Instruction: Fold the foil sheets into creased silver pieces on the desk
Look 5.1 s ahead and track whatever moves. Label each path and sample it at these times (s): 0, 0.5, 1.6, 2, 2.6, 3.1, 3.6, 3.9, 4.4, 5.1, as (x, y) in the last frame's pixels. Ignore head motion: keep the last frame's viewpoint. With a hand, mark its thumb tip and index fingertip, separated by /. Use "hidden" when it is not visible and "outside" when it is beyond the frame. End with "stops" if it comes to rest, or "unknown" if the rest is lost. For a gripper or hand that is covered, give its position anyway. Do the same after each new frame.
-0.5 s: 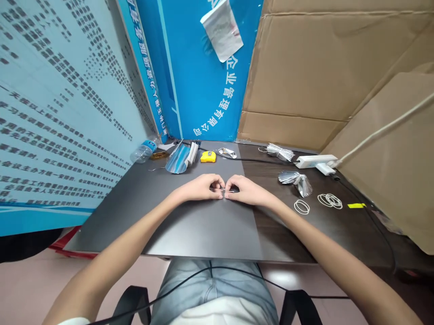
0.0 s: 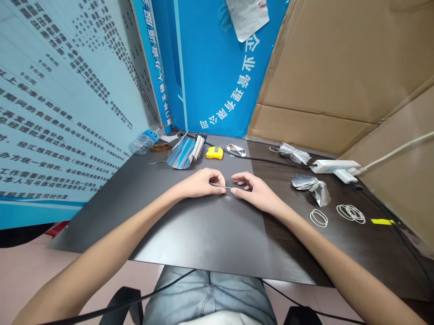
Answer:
creased silver foil sheet: (227, 188) (232, 179) (229, 184) (237, 181) (240, 183) (237, 188) (237, 190) (238, 197) (239, 199) (241, 191)
left hand: (229, 192)/(225, 189) (232, 179)/(231, 176) (234, 192)/(234, 178) (234, 190)/(234, 176) (238, 195)/(234, 190) (229, 185)/(237, 186) (236, 190)/(238, 188) (238, 189)/(234, 188) (237, 181)/(238, 183) (240, 190)/(241, 179)
right hand: (231, 190)/(232, 181) (241, 180)/(239, 177) (240, 180)/(238, 179) (242, 189)/(241, 169) (240, 198)/(242, 172) (248, 191)/(246, 188) (248, 192)/(245, 190) (247, 188)/(245, 186) (246, 178)/(246, 177) (251, 177)/(251, 175)

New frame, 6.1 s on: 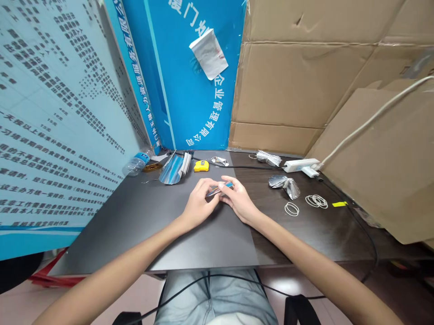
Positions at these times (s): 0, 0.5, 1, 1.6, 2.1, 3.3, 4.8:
creased silver foil sheet: (219, 190) (218, 189) (219, 189) (222, 195) (225, 197) (212, 179) (224, 197)
left hand: (220, 193)/(221, 186) (216, 182)/(217, 183) (215, 184)/(217, 191) (217, 185)/(216, 185) (217, 186)/(215, 184) (212, 181)/(210, 178) (223, 198)/(224, 187)
right hand: (220, 183)/(222, 177) (219, 188)/(222, 173) (223, 184)/(223, 171) (228, 181)/(226, 182) (230, 184)/(226, 182) (228, 197)/(237, 175) (218, 200)/(228, 201)

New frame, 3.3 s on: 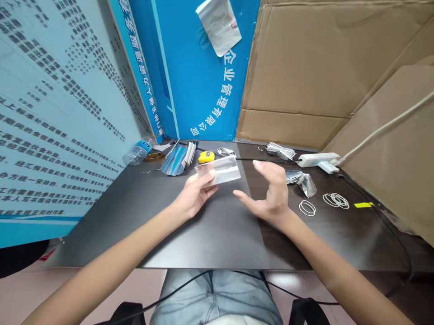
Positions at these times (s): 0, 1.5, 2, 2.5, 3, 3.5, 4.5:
creased silver foil sheet: (218, 171) (232, 191) (230, 187) (231, 196) (230, 195) (228, 198) (229, 202)
left hand: (218, 173)/(216, 170) (231, 193)/(232, 180) (230, 187)/(229, 182) (228, 184)/(227, 183) (225, 184)/(227, 182) (227, 185)/(227, 182) (229, 186)/(229, 185)
right hand: (236, 192)/(248, 167) (225, 195)/(236, 196) (232, 190)/(231, 181) (233, 183)/(229, 182) (232, 185)/(232, 186) (232, 185)/(233, 187) (231, 184)/(234, 189)

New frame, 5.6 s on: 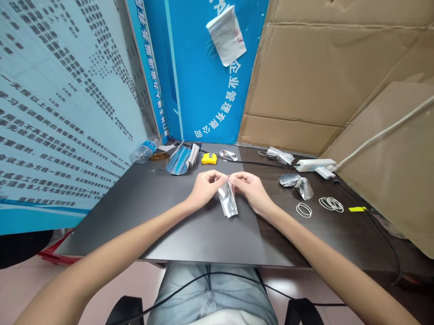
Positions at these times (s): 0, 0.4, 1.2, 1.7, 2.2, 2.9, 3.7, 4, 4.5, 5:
creased silver foil sheet: (228, 197) (228, 187) (226, 189) (225, 189) (225, 187) (226, 187) (222, 176) (239, 183) (235, 183) (232, 186)
left hand: (230, 177)/(228, 181) (226, 170)/(224, 174) (226, 171)/(224, 174) (226, 171)/(223, 175) (226, 171)/(223, 174) (225, 170)/(222, 172) (218, 165)/(214, 166) (234, 188)/(231, 188) (232, 181)/(232, 175) (229, 174)/(226, 174)
right hand: (229, 177)/(231, 182) (224, 173)/(228, 177) (227, 177)/(228, 183) (224, 178)/(228, 181) (226, 178)/(227, 183) (227, 179)/(231, 185) (231, 174)/(233, 177) (236, 169)/(239, 169) (236, 172)/(236, 172) (235, 172)/(235, 174)

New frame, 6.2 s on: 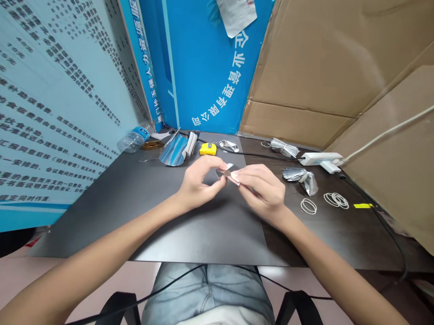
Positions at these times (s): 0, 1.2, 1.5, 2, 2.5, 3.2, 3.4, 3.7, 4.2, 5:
creased silver foil sheet: (229, 174) (232, 179) (230, 180) (234, 183) (242, 188) (239, 190) (239, 193) (236, 192) (237, 201) (238, 209)
left hand: (227, 175)/(226, 172) (231, 168)/(226, 165) (226, 162)/(223, 161) (230, 165)/(227, 164) (232, 173)/(230, 174) (236, 173)/(232, 176) (234, 171)/(232, 176) (235, 173)/(230, 174) (239, 179)/(230, 183) (223, 195)/(229, 196)
right hand: (238, 182)/(230, 183) (243, 166)/(244, 167) (241, 168)/(241, 170) (237, 170)/(236, 169) (238, 170)/(241, 170) (235, 175)/(240, 176) (235, 174)/(240, 177) (235, 174)/(239, 178) (234, 175)/(234, 178) (232, 188)/(231, 191)

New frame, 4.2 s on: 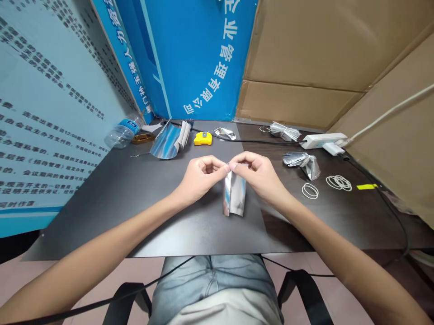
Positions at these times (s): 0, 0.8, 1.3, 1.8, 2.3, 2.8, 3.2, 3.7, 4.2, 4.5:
creased silver foil sheet: (234, 192) (237, 199) (237, 198) (235, 198) (230, 198) (229, 197) (229, 199) (230, 199) (230, 226) (221, 196)
left hand: (235, 169)/(227, 173) (221, 186)/(227, 187) (222, 187)/(227, 187) (223, 187)/(233, 181) (214, 207)/(232, 207) (220, 255)/(235, 209) (222, 262)/(238, 208) (237, 243)/(234, 212) (222, 250)/(235, 243) (211, 212)/(225, 213)
right hand: (230, 165)/(231, 168) (230, 178)/(229, 182) (236, 189)/(232, 190) (231, 206)/(232, 190) (233, 205)/(234, 193) (241, 207)/(228, 195) (241, 204)/(230, 203) (228, 186)/(224, 187) (237, 214)/(229, 213) (240, 219)/(232, 211)

